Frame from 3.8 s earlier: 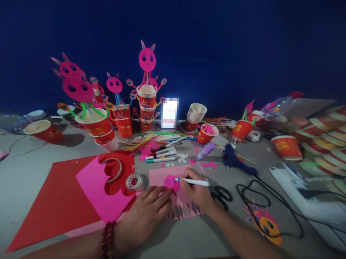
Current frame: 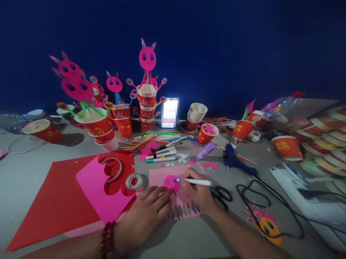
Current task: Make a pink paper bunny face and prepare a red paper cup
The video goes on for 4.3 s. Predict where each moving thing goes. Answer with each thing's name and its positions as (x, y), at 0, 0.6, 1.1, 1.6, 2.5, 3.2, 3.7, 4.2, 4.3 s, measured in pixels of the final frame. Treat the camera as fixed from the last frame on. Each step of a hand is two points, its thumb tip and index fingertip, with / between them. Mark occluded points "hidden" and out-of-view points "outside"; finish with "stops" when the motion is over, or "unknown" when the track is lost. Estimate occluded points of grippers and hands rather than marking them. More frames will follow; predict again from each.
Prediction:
white marker with blue tip: (195, 181) (189, 184) stops
right hand: (184, 178)/(187, 184) (177, 181)/(178, 185) stops

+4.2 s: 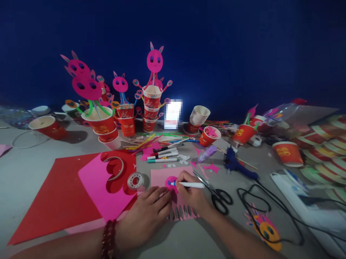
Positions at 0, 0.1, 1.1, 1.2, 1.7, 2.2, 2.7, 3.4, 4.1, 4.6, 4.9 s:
white marker with blue tip: (188, 184) (188, 184) (211, 189) (211, 201) (210, 214) (206, 226) (214, 234) (179, 175) (168, 164) stops
thin black pen: hidden hidden hidden hidden hidden hidden hidden hidden (171, 145) (197, 200) (202, 208)
black pen cap: hidden hidden hidden hidden hidden hidden hidden hidden hidden (175, 199) (175, 213)
left hand: (169, 217)/(173, 202) (169, 218)/(174, 203) (163, 209)/(173, 202) (163, 208)/(173, 203) (183, 219)/(184, 215) (190, 236)/(185, 234) (197, 236)/(190, 229) (170, 176)/(169, 181) (166, 148)/(165, 143) (168, 197)/(172, 197) (176, 215)/(173, 223)
right hand: (178, 181)/(179, 188) (178, 181)/(178, 187) (198, 190)/(200, 196) (198, 199)/(200, 205) (199, 214)/(202, 221) (199, 235)/(199, 239) (209, 231)/(203, 241) (197, 185)/(183, 188) (196, 207)/(194, 216) (189, 203)/(181, 193) (184, 212)/(184, 222)

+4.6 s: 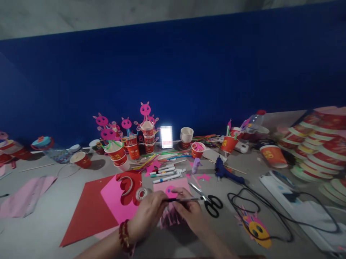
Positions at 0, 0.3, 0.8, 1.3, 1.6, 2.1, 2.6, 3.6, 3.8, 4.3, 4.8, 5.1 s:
thin black pen: (183, 200) (187, 206) (208, 191) (194, 192) (190, 191) (190, 194) (189, 189) (189, 193) stops
black pen cap: (167, 201) (170, 213) (167, 208) (176, 216) (176, 218) (175, 221) stops
left hand: (163, 200)/(167, 201) (170, 214)/(169, 221) (167, 210)/(169, 207) (173, 219)/(173, 211) (172, 218)/(173, 214) stops
right hand: (174, 200)/(172, 196) (171, 207)/(175, 217) (198, 187)/(199, 190) (182, 193)/(184, 195) (178, 192)/(181, 196) (179, 193)/(182, 199) (178, 190)/(180, 192) (178, 192)/(181, 198) stops

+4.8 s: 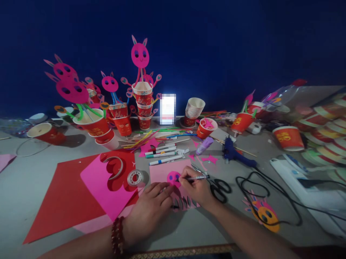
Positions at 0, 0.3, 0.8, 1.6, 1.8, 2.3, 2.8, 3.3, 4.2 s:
thin black pen: (194, 178) (193, 178) (194, 178) (195, 177) (195, 177) (195, 177) (202, 175) (196, 174) (189, 168)
right hand: (182, 177)/(185, 183) (181, 178)/(185, 184) (182, 178)/(185, 184) (183, 176)/(187, 183) (183, 176)/(187, 183) (183, 176)/(187, 182) (188, 173)/(190, 179) (184, 171)/(184, 172) (178, 170)/(181, 175)

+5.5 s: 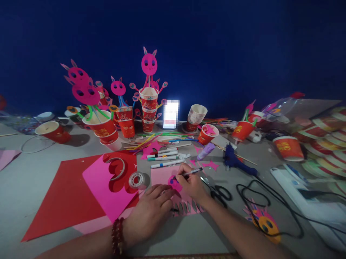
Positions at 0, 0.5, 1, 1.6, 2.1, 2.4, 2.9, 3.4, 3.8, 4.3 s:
thin black pen: (189, 173) (188, 173) (190, 174) (189, 174) (191, 174) (190, 174) (190, 173) (193, 172) (194, 168) (197, 174)
right hand: (178, 174)/(181, 179) (177, 174)/(180, 179) (179, 174)/(182, 179) (179, 174)/(182, 178) (180, 173)/(183, 179) (180, 174)/(183, 179) (180, 173)/(183, 178) (180, 172)/(183, 177) (183, 170)/(185, 173) (186, 174)/(189, 179)

